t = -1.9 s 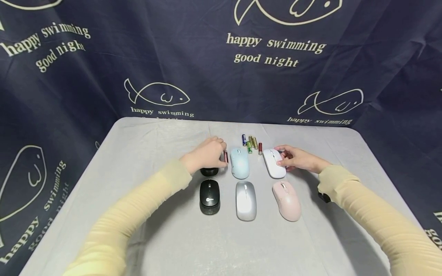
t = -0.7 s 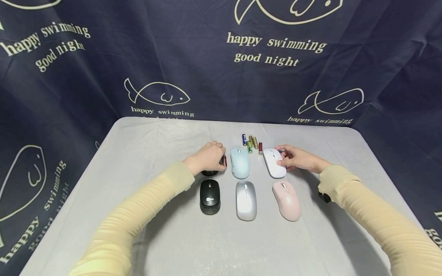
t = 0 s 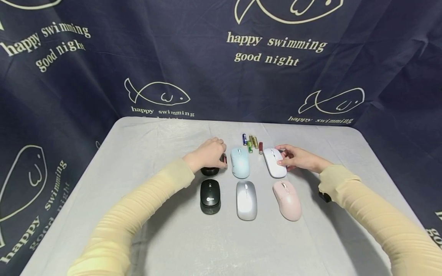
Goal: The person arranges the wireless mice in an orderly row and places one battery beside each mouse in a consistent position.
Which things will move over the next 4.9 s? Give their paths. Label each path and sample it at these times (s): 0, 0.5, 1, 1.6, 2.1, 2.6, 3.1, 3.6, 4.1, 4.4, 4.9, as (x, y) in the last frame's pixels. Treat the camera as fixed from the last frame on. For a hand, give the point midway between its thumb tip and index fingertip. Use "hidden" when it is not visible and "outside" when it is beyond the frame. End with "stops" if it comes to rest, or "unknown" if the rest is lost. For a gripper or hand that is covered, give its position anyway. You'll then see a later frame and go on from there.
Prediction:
left hand: (229, 161) (233, 149) (243, 141) (247, 139) (250, 140) (248, 141) (248, 142) (247, 142) (246, 138) (244, 138) (241, 142)

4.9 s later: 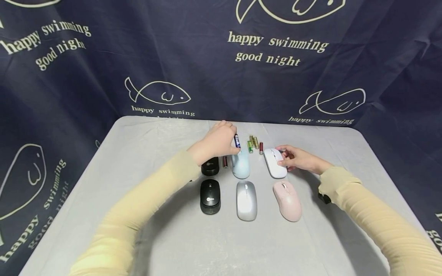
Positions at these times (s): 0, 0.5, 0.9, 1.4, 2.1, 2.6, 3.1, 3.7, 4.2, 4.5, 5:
blue battery: (237, 141) (235, 156) (231, 172) (232, 190) (231, 202) stops
left hand: (241, 143) (238, 158) (236, 175) (236, 191) (235, 201) (235, 201) (231, 184) (217, 160) stops

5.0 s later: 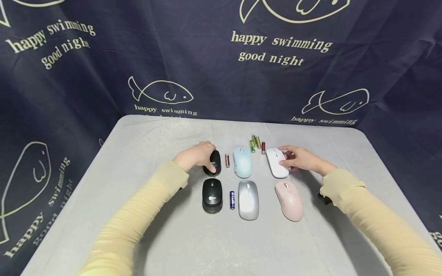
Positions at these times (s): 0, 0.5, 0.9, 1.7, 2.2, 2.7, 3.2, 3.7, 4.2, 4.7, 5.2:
green battery: (252, 146) (252, 146) (252, 146) (252, 146) (251, 146) (251, 146) (256, 146) (260, 152) (258, 161) stops
right hand: (284, 156) (278, 148) (264, 144) (256, 147) (255, 147) (256, 148) (261, 148) (264, 154) (263, 162) stops

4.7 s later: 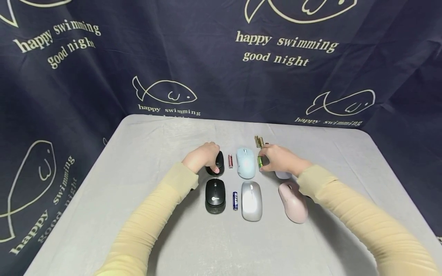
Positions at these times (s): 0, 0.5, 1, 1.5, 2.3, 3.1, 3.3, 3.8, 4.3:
right hand: (265, 164) (264, 165) (265, 161) (267, 149) (261, 141) stops

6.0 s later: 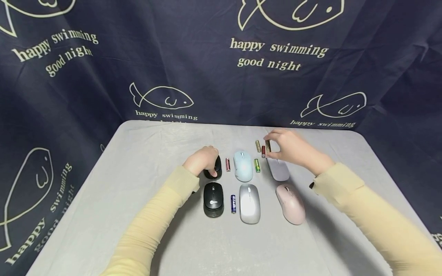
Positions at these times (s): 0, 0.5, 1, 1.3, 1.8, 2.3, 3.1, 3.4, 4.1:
gold battery: (268, 146) (270, 161) (270, 177) (269, 186) (266, 197) stops
right hand: (270, 147) (273, 162) (272, 179) (271, 187) (268, 198) (267, 201) (267, 200) (269, 190) (273, 162)

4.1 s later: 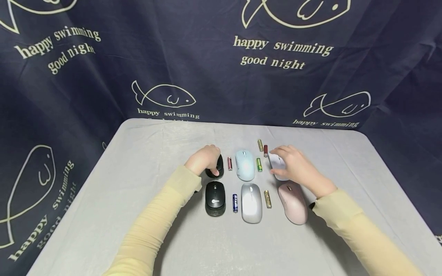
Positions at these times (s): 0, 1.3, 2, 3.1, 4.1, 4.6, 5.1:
dark red battery: (266, 150) (266, 150) (266, 150) (266, 148) (282, 143) (291, 149) (297, 154)
right hand: (276, 162) (271, 151) (269, 150) (270, 148) (286, 144) (295, 149) (301, 155)

